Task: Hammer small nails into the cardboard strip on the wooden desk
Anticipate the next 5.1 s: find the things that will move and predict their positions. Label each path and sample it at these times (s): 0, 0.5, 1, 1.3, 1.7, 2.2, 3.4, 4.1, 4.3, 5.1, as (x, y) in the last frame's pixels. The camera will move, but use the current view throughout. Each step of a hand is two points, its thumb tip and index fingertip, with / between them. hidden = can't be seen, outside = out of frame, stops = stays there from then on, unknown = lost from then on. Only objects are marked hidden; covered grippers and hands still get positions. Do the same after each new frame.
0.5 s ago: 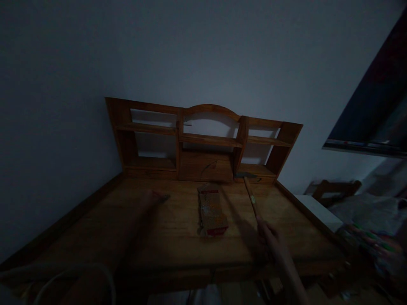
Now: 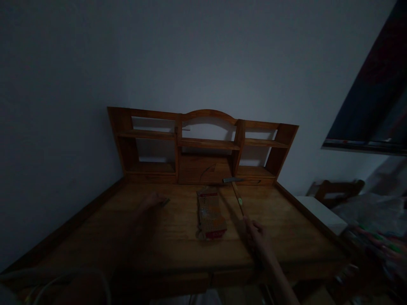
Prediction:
wooden-handled hammer: (240, 202) (240, 202) (236, 204) (234, 204) (232, 206) (238, 208) (233, 202) (231, 200) (226, 209) (229, 205)
small metal nail: (176, 200) (188, 197) (200, 194) (203, 200) stops
right hand: (247, 220)/(250, 231) (247, 220)/(248, 231) (244, 221)/(245, 231) (242, 221)/(244, 232) (243, 227)/(247, 236) (254, 230)/(264, 227) (246, 217)/(251, 217) (241, 214)/(247, 215) (237, 218)/(243, 218) (238, 217)/(245, 216)

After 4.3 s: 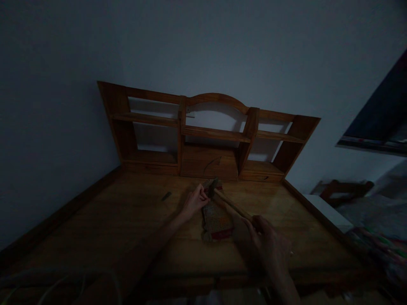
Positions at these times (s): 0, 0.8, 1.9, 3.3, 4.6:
wooden-handled hammer: (235, 208) (239, 204) (243, 196) (239, 198) (233, 202)
right hand: (249, 221)/(254, 220) (251, 220)/(257, 218) (253, 211)/(259, 211) (251, 212)/(255, 213) (246, 214)/(251, 217)

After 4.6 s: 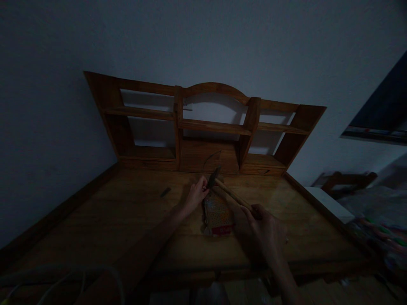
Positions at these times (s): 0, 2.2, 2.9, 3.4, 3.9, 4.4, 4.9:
wooden-handled hammer: (233, 197) hidden hidden hidden (332, 226) (265, 214) (258, 209)
small metal nail: hidden hidden (150, 184) (203, 177) (209, 193) (212, 199) (212, 201)
right hand: (246, 209)/(251, 211) outside/(347, 297) (397, 303)/(356, 260) (377, 285)/(359, 261) (332, 259)/(326, 257) (281, 240)/(285, 238) (275, 232)/(278, 232)

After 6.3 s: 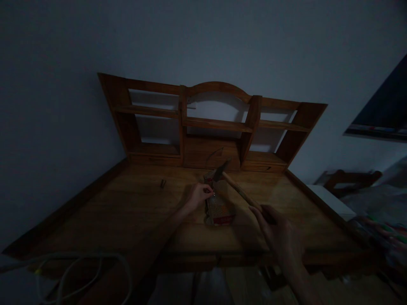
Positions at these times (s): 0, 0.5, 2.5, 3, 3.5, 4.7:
wooden-handled hammer: (242, 194) (251, 191) (273, 180) (270, 178) (272, 178) (266, 176)
small metal nail: (214, 194) (213, 194) hidden hidden (228, 187) (216, 193)
right hand: (257, 211)/(261, 208) (261, 207)/(259, 212) (274, 193)/(257, 195) (271, 193)/(254, 193) (273, 194)/(256, 194) (268, 192)/(253, 196)

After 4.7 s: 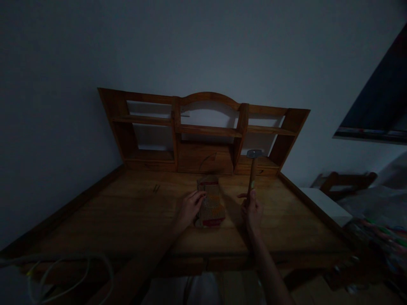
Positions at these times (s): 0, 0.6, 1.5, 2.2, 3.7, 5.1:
wooden-handled hammer: (252, 178) (252, 178) (237, 204) (233, 198) (224, 194) (224, 183)
right hand: (253, 194)/(240, 198) (253, 194)/(241, 200) (251, 215)/(261, 218) (246, 210)/(254, 213) (231, 200)/(241, 205) (228, 188)/(240, 193)

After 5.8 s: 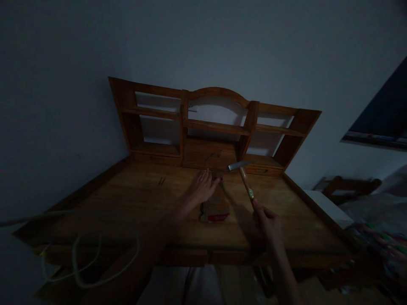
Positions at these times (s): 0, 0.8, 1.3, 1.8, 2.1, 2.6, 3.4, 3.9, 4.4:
wooden-handled hammer: (249, 189) (258, 196) (252, 198) (254, 198) (253, 198) (252, 200) (252, 200) (253, 200) (251, 196)
small metal nail: (160, 181) (160, 181) (159, 178) (158, 176) (197, 174) (209, 193) stops
right hand: (256, 204)/(256, 218) (267, 212)/(265, 224) (263, 213)/(262, 225) (264, 212)/(263, 223) (263, 213)/(263, 223) (262, 212)/(261, 223) (262, 213)/(263, 224) (262, 213)/(261, 223) (260, 215)/(265, 219)

